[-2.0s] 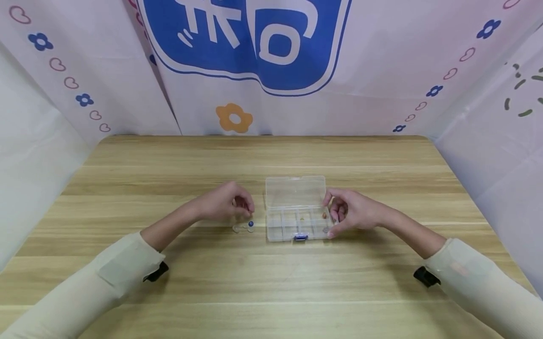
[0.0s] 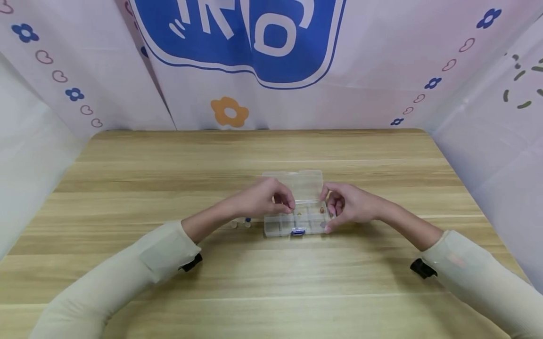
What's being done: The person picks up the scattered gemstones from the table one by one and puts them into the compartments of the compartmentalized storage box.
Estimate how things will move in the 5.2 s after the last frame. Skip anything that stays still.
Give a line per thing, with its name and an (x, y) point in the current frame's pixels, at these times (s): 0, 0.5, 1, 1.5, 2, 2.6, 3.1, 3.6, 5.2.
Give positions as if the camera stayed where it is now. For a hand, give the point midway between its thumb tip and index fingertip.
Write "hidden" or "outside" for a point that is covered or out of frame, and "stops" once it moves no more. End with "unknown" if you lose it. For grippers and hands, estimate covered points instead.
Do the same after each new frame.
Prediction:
orange gemstone: (293, 211) (300, 214) (304, 215) (307, 222) stops
pale yellow gemstone: hidden hidden hidden hidden hidden hidden (243, 221) (243, 221) (263, 208)
left hand: (284, 212) (291, 215) (296, 218) (288, 211) (247, 211) (230, 213) (236, 220) (236, 222) (255, 210)

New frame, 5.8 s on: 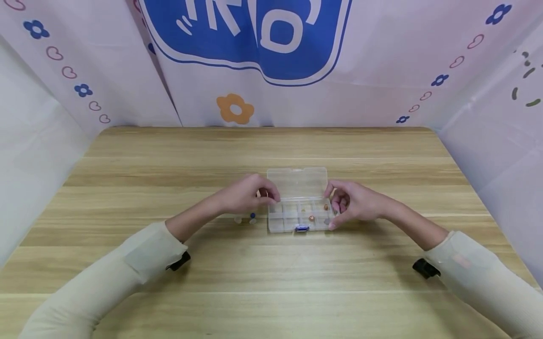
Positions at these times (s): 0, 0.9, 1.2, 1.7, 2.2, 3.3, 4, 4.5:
pale yellow gemstone: (277, 202) (285, 202) (286, 202) (291, 202) (293, 202) (291, 211) stops
left hand: (269, 203) (277, 203) (278, 203) (282, 203) (284, 203) (257, 204) (247, 216) (245, 218)

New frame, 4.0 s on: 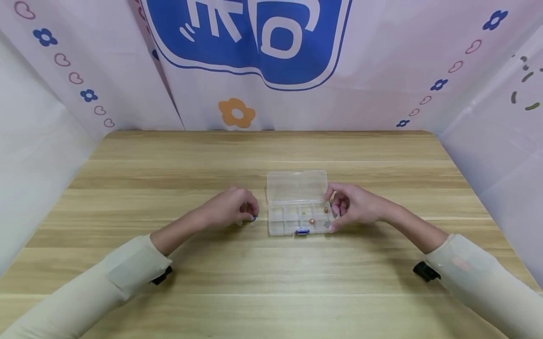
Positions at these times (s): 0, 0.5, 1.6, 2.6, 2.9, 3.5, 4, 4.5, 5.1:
blue gemstone: (255, 218) (254, 218) (261, 209) (271, 210) (274, 211) (280, 212) (284, 214) (289, 214) (290, 225)
left hand: (248, 218) (246, 220) (254, 211) (264, 212) (266, 213) (271, 214) (275, 216) (281, 217) (285, 216)

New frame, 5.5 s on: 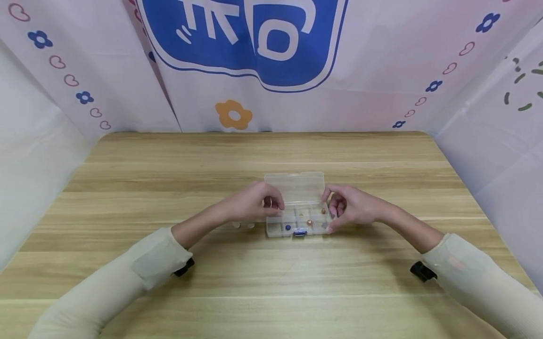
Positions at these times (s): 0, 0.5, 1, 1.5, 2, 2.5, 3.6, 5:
clear whitish gemstone: (250, 225) (250, 225) (250, 225) (252, 224) (253, 225) (260, 219) (268, 207) (275, 208)
left hand: (274, 213) (256, 215) (246, 218) (246, 225) (246, 227) (253, 220) (260, 208) (267, 207)

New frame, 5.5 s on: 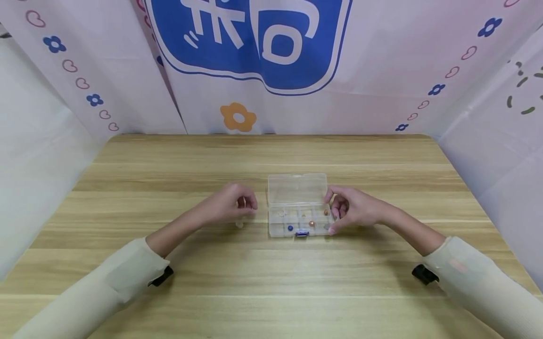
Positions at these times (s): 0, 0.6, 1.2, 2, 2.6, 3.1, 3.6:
pale cream gemstone: (239, 225) (240, 225) (244, 223) (254, 217) (264, 213) (274, 214) (278, 217)
left hand: (248, 212) (233, 227) (236, 225) (246, 219) (256, 215) (266, 216) (269, 218)

